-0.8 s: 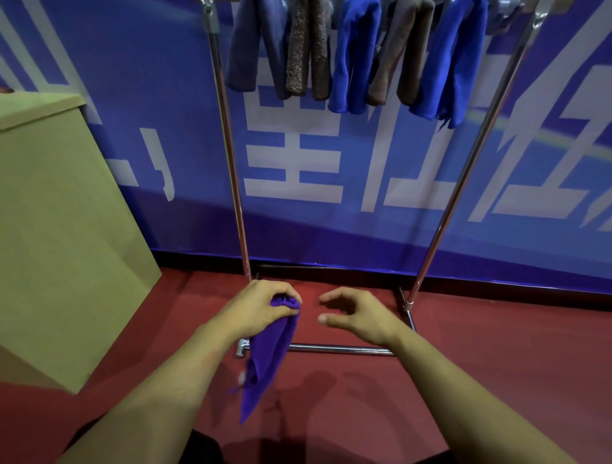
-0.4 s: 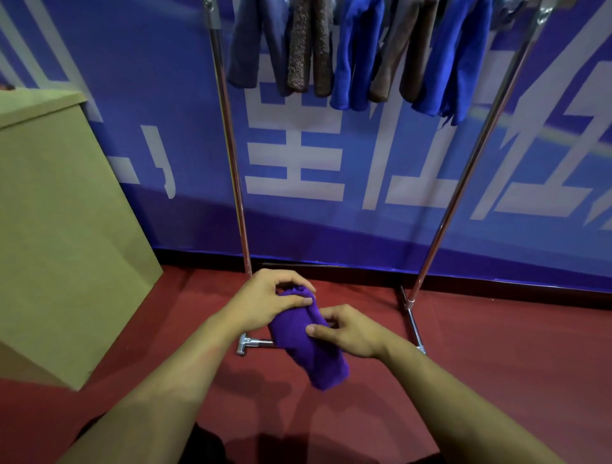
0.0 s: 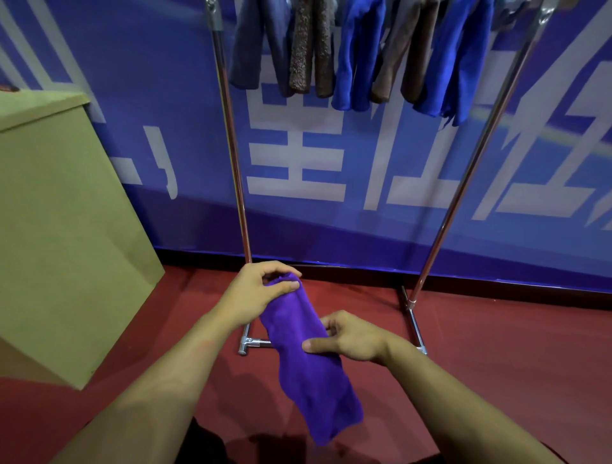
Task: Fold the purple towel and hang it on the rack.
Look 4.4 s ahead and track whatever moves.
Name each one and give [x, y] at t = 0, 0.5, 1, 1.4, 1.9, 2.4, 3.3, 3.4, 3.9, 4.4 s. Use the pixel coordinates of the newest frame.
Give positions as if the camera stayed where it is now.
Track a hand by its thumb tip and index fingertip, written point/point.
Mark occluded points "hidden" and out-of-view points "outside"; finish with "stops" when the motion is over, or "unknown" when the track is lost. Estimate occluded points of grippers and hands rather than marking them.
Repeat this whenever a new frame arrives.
purple towel: [308, 359] [313, 312] [322, 298] [320, 303] [296, 298] [301, 315] [332, 284] [328, 284] [359, 251] [518, 88]
left hand: [296, 284]/[300, 275] [294, 265]/[290, 285] [321, 290]/[325, 292] [318, 284]/[328, 290] [303, 268]/[308, 253] [305, 265]/[314, 273] [331, 281]/[329, 268] [325, 276]/[325, 262] [348, 236]/[350, 225] [497, 80]/[507, 66]
right hand: [304, 343]/[299, 343] [324, 290]/[316, 287] [319, 294]/[323, 274] [328, 286]/[331, 265] [336, 269]/[349, 256] [321, 284]/[322, 283] [338, 268]/[338, 274] [334, 274]/[335, 270] [370, 243]/[369, 227] [534, 95]/[536, 62]

